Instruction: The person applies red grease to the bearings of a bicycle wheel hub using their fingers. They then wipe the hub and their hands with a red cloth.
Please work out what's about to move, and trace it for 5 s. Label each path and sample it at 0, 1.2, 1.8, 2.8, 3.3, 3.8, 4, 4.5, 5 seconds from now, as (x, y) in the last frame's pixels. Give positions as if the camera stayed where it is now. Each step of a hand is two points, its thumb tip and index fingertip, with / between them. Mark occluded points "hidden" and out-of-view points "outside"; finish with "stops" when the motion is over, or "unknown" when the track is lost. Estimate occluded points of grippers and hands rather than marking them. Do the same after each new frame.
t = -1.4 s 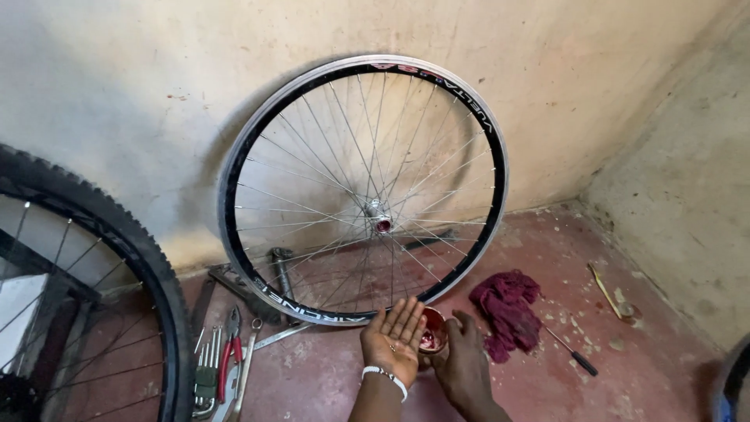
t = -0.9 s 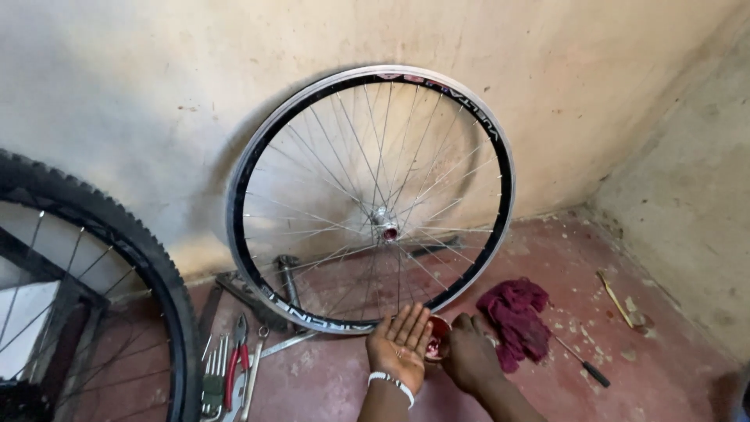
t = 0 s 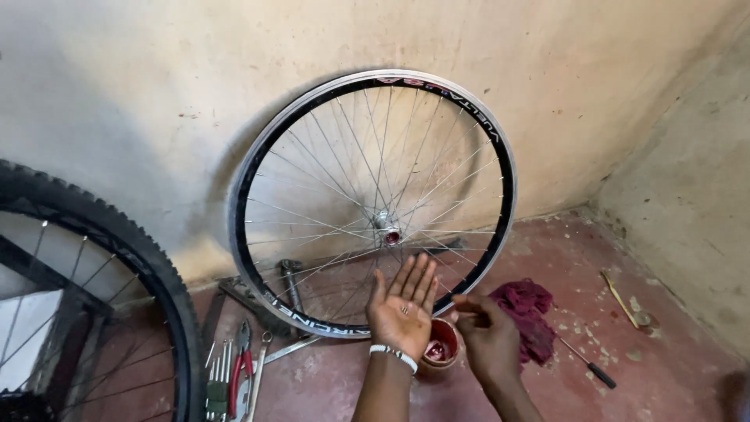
small steel ball bearings: (403, 309) (393, 312) (348, 297) (349, 282) (354, 275) (360, 282) (366, 284) (385, 319) (394, 335)
left hand: (373, 272)/(410, 259) (352, 275)/(395, 257) (312, 263)/(347, 248) (314, 249)/(339, 254) (300, 244)/(354, 227) (312, 246)/(364, 230) (322, 251)/(366, 234) (358, 280)/(388, 274) (369, 294)/(396, 294)
right hand: (458, 321)/(458, 301) (412, 300)/(416, 286) (390, 274)/(394, 235) (396, 276)/(389, 259) (372, 290)/(354, 273) (375, 284)/(367, 270) (383, 283)/(377, 270) (439, 370)/(441, 342) (431, 368)/(431, 361)

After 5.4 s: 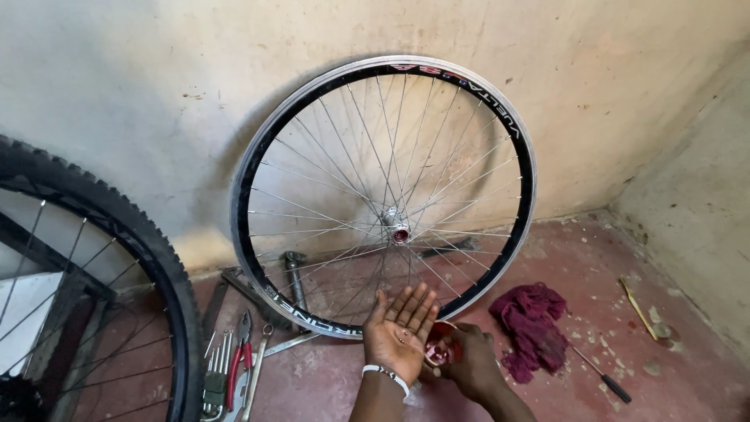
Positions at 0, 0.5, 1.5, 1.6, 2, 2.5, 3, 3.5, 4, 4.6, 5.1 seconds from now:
black and silver bicycle wheel without tire: (389, 210) (389, 210) (389, 210) (389, 210) (389, 210) (389, 210) (389, 210) (389, 210) (384, 205) (427, 215) (426, 206)
small steel ball bearings: (401, 336) (403, 303) (385, 307) (378, 312) (360, 302) (361, 302) (361, 303) (364, 302) (357, 288) (356, 268) (367, 281)
left hand: (375, 291)/(405, 291) (362, 259)/(408, 249) (353, 270)/(380, 260) (348, 278)/(372, 267) (334, 265)/(355, 263) (334, 266)/(356, 261) (334, 265)/(357, 262) (341, 264)/(359, 258) (343, 243)/(361, 240) (334, 227)/(359, 215) (336, 241)/(374, 231)
right hand: (442, 377)/(438, 333) (432, 310)/(424, 292) (416, 293)/(421, 285) (419, 287)/(422, 275) (401, 275)/(405, 233) (409, 280)/(407, 234) (421, 293)/(406, 235) (407, 297)/(408, 258) (412, 312)/(426, 284) (413, 304)/(429, 284) (421, 293)/(434, 277)

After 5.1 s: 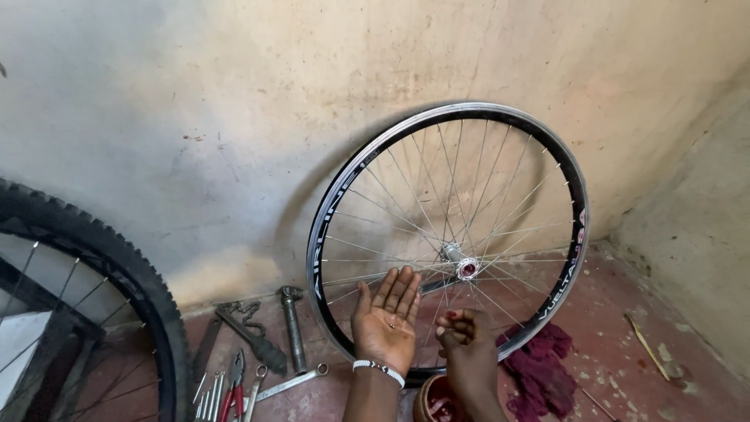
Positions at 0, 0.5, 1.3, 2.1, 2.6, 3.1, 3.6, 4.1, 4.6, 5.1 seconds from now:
black and silver bicycle wheel without tire: (451, 250) (451, 250) (451, 250) (450, 253) (455, 249) (437, 237) (438, 230) stops
small steel ball bearings: (390, 324) (419, 306) (406, 290) hidden hidden hidden hidden hidden hidden hidden
left hand: (358, 283)/(394, 271) (380, 267)/(418, 252) (356, 261)/(407, 235) (374, 276)/(401, 278) (377, 253)/(391, 251) (374, 207)/(395, 210) (375, 195)/(395, 208) (381, 196)/(397, 206) (382, 197)/(399, 205) (387, 260)/(402, 263)
right hand: (443, 334)/(454, 316) (431, 309)/(433, 283) (442, 308)/(410, 292) (430, 298)/(428, 288) (459, 278)/(457, 285) (458, 290)/(461, 277) (442, 303)/(450, 262) (429, 301)/(449, 258) (425, 293)/(443, 261) (448, 297)/(452, 276)

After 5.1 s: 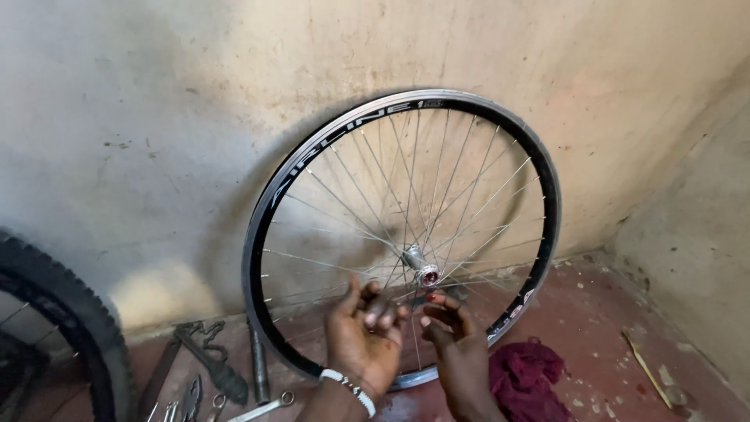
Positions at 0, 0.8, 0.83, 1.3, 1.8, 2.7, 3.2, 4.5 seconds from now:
left hand: (353, 283)/(369, 288) (339, 273)/(409, 268) (340, 273)/(408, 269) (351, 272)/(402, 279) (362, 278)/(367, 286) (370, 279)/(371, 274) (368, 278)/(371, 275) (403, 291)/(397, 288)
right hand: (425, 325)/(431, 300) (421, 354)/(400, 327) (422, 355)/(401, 328) (424, 343)/(423, 321) (430, 334)/(437, 280) (405, 344)/(431, 289) (404, 347)/(421, 286) (456, 374)/(470, 337)

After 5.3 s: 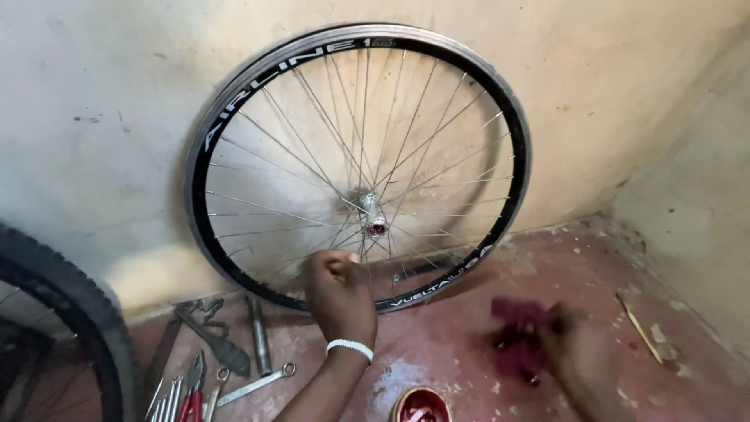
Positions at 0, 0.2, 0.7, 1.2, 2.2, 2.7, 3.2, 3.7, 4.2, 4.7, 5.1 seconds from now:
black and silver bicycle wheel without tire: (363, 188) (355, 201) stops
dark red cloth: (520, 336) (570, 321) (730, 243) hidden outside outside outside outside outside outside outside
jar of red grease: (421, 408) (421, 408) (421, 408) (421, 408) (421, 408) (421, 408) (421, 408) (421, 408) (412, 410) (460, 358) outside
round cream jar lid: hidden hidden hidden hidden outside outside outside outside (467, 421) stops
left hand: (348, 263)/(346, 260) (436, 299)/(434, 294) (469, 269)/(439, 270) (345, 221)/(336, 217) (299, 306)/(281, 330) (341, 339)/(330, 343) (334, 339)/(326, 342) (336, 336)/(319, 334) (309, 334)/(295, 333) (313, 326)/(297, 321) (345, 314)/(322, 314)
right hand: (545, 331)/(551, 330) (579, 281)/(585, 295) (587, 137)/(583, 130) (424, 372)/(393, 329) outside outside/(512, 417) (547, 421)/outside outside (447, 398)/outside (457, 390)/(483, 363) (430, 414)/(434, 417)

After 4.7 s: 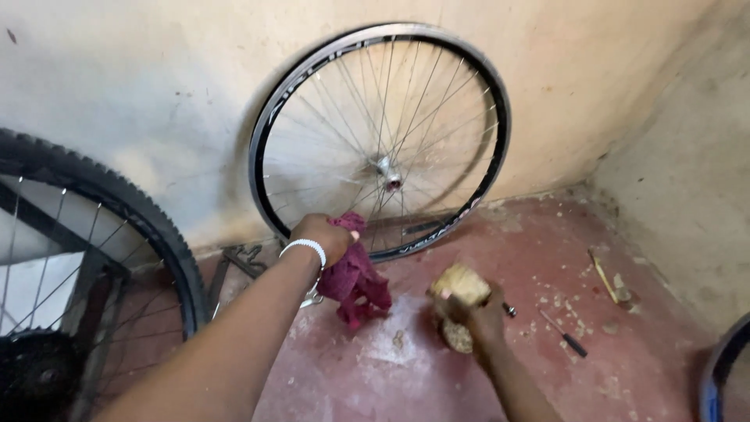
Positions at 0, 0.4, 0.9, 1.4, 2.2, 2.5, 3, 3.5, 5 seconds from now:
dark red cloth: (354, 277) (369, 261) (422, 282) (443, 268) (436, 282) (440, 282) (440, 281) (435, 280) (402, 243)
jar of red grease: (459, 290) (415, 348) hidden hidden hidden hidden hidden hidden hidden
left hand: (351, 238)/(337, 237) (373, 231)/(356, 234) (414, 254)/(400, 252) (430, 279)/(427, 270) (419, 293)/(414, 288) (423, 294)/(418, 288) (426, 295)/(418, 290) (422, 294)/(414, 288) (443, 182)/(487, 202)
right hand: (454, 298)/(476, 283) (433, 325)/(436, 332) (637, 226)/(622, 228) (569, 264)/(570, 242) (558, 257)/(554, 253) (549, 253)/(548, 248) (548, 262)/(552, 257) (537, 257)/(545, 262) (469, 222)/(463, 228)

